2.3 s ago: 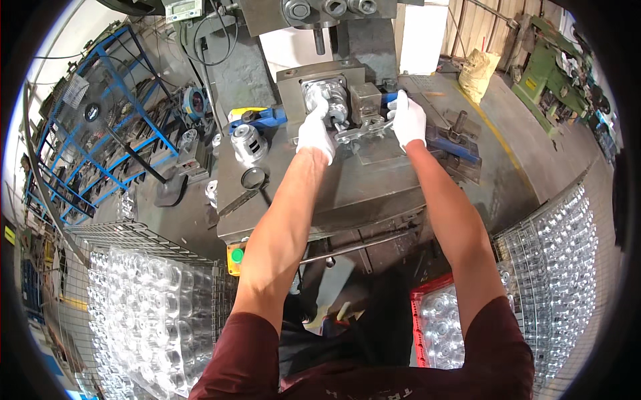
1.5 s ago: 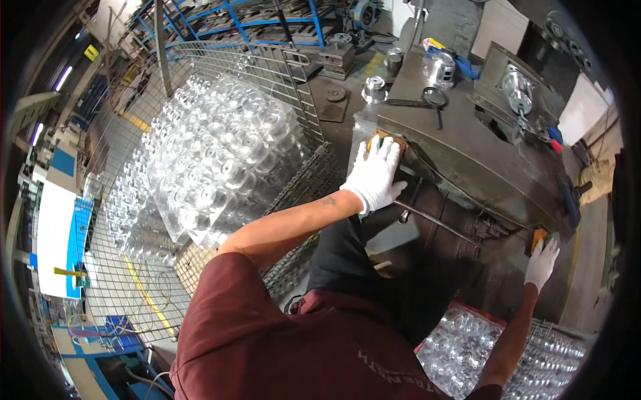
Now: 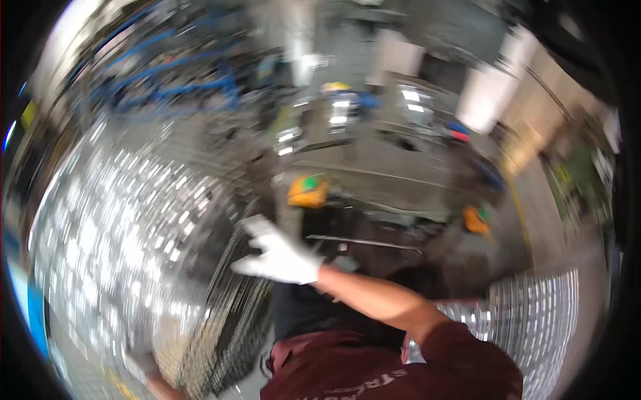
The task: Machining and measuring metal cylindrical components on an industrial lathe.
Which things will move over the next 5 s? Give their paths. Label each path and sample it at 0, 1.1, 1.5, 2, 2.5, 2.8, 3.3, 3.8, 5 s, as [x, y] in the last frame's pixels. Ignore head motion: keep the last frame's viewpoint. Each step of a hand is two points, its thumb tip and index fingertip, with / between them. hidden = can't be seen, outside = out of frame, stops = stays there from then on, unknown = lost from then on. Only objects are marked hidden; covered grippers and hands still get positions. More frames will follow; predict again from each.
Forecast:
machined metal cylinder: [416, 105] [416, 105] [416, 105] [416, 105] [416, 105] [416, 105] [420, 104] [417, 116] [440, 359]
machined metal cylinder: hidden [158, 276] [158, 276] [158, 276] [158, 276] [149, 268] [202, 229] [289, 217] [406, 194]
clear plastic tray: [125, 250] [184, 361] [170, 355] hidden hidden hidden hidden hidden hidden
left hand: [140, 339]/[136, 331] [174, 370]/[164, 355] [170, 370]/[166, 362] [154, 344]/[144, 335] [156, 280]/[138, 269] [153, 279]/[136, 269] [187, 236]/[190, 224] [263, 222]/[272, 205] [391, 188]/[404, 185]
right hand: [239, 269]/[248, 225] [204, 345]/[206, 352] [250, 319]/[248, 322] [427, 243]/[422, 240] [488, 156]/[494, 149] [458, 130]/[462, 134] [403, 110]/[436, 118] [407, 112]/[421, 125] [434, 361]/[448, 357]

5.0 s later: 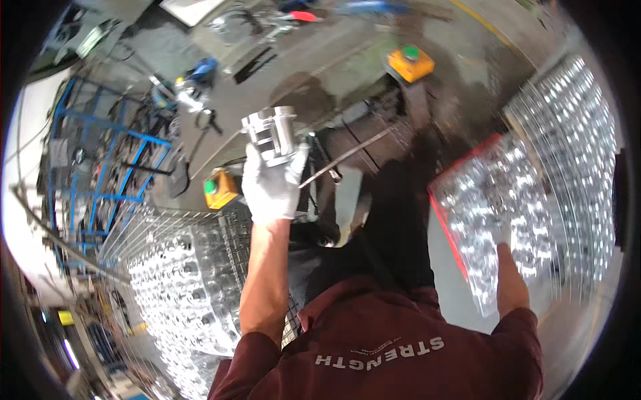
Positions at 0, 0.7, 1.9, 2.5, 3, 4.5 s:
machined metal cylinder: [270, 135] [235, 40] [242, 29] [243, 20] [243, 20] [237, 26]
left hand: [251, 146]/[264, 127] [232, 39]/[236, 43] [227, 29]/[243, 26] [250, 191]/[216, 178] [210, 277]/[202, 274] [212, 254]/[222, 230]
right hand: [494, 225]/[505, 212] [476, 203]/[488, 188] outside/[300, 0] [421, 59]/[424, 44] [426, 97]/[434, 74] [226, 24]/[257, 26]

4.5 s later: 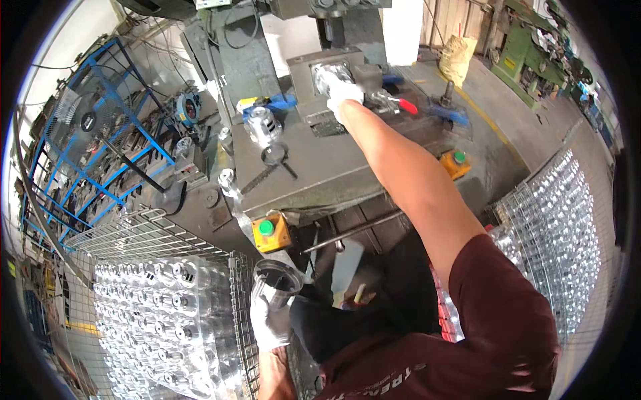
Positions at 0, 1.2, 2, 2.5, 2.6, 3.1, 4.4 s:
machined metal cylinder: [334, 80] [517, 337] [506, 308] stops
machined metal cylinder: [276, 282] [398, 268] [414, 234] [348, 131] [342, 113] [345, 87] [340, 85]
left hand: [260, 297]/[266, 274] [367, 264]/[377, 255] [378, 242]/[371, 221] [326, 128]/[331, 118] [326, 108]/[329, 105] [334, 83]/[336, 87] [308, 238]/[277, 214]
right hand: [327, 73]/[344, 87] [516, 328]/[522, 333] [487, 313]/[498, 305] [417, 254]/[416, 233] [408, 262]/[406, 244] [410, 275]/[406, 264] [455, 164]/[461, 150]

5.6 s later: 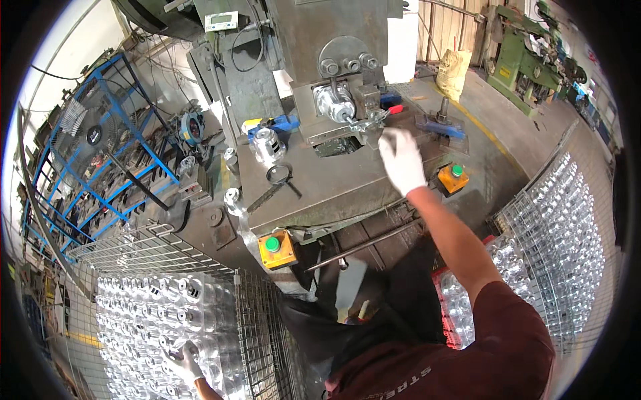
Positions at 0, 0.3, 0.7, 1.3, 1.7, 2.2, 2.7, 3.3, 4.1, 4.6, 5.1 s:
machined metal cylinder: [335, 102] [335, 102] [335, 102] [386, 238] [508, 371] [486, 356] hidden hidden hidden hidden hidden
machined metal cylinder: [183, 350] [181, 349] [213, 319] [286, 286] [366, 269] [409, 256] [393, 244] [335, 108] [335, 104] stops
left hand: [182, 348]/[160, 347] [177, 350]/[161, 354] [217, 327]/[208, 320] [280, 303]/[278, 283] [348, 274]/[360, 262] [419, 277]/[393, 239] [408, 268]/[383, 230] [322, 103]/[332, 99] [325, 98]/[339, 103] [321, 96]/[335, 101] [319, 102]/[340, 107]
right hand: [383, 140]/[388, 130] [390, 103]/[397, 109] [338, 121]/[351, 118] [384, 237]/[390, 227] [500, 369]/[508, 370] [477, 360]/[492, 356] [410, 242]/[409, 230] [387, 244]/[385, 234] [392, 278]/[390, 276] stops

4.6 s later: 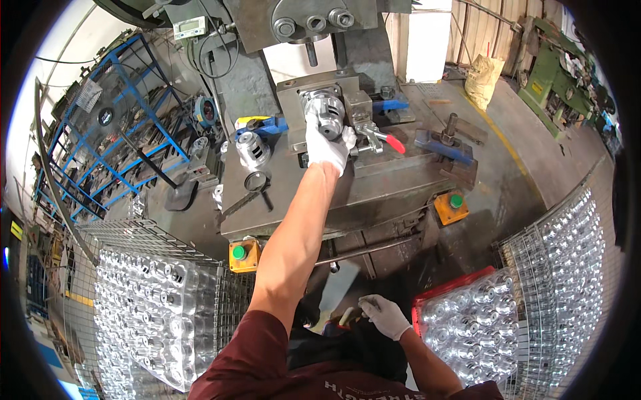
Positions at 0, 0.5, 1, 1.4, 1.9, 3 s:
red-handled toggle clamp: [382, 138] [382, 138] [382, 137] [383, 120] [383, 120] [386, 137]
left hand: [310, 107]/[328, 111] [310, 111]/[336, 116] [309, 112]/[335, 118] [305, 164]/[298, 157] [267, 271]/[241, 249] [140, 351]/[131, 353]
right hand: [364, 306]/[363, 302] [363, 308]/[363, 304] [410, 111]/[396, 124] [408, 132]/[415, 122] [445, 196]/[454, 179] [406, 151]/[408, 144]

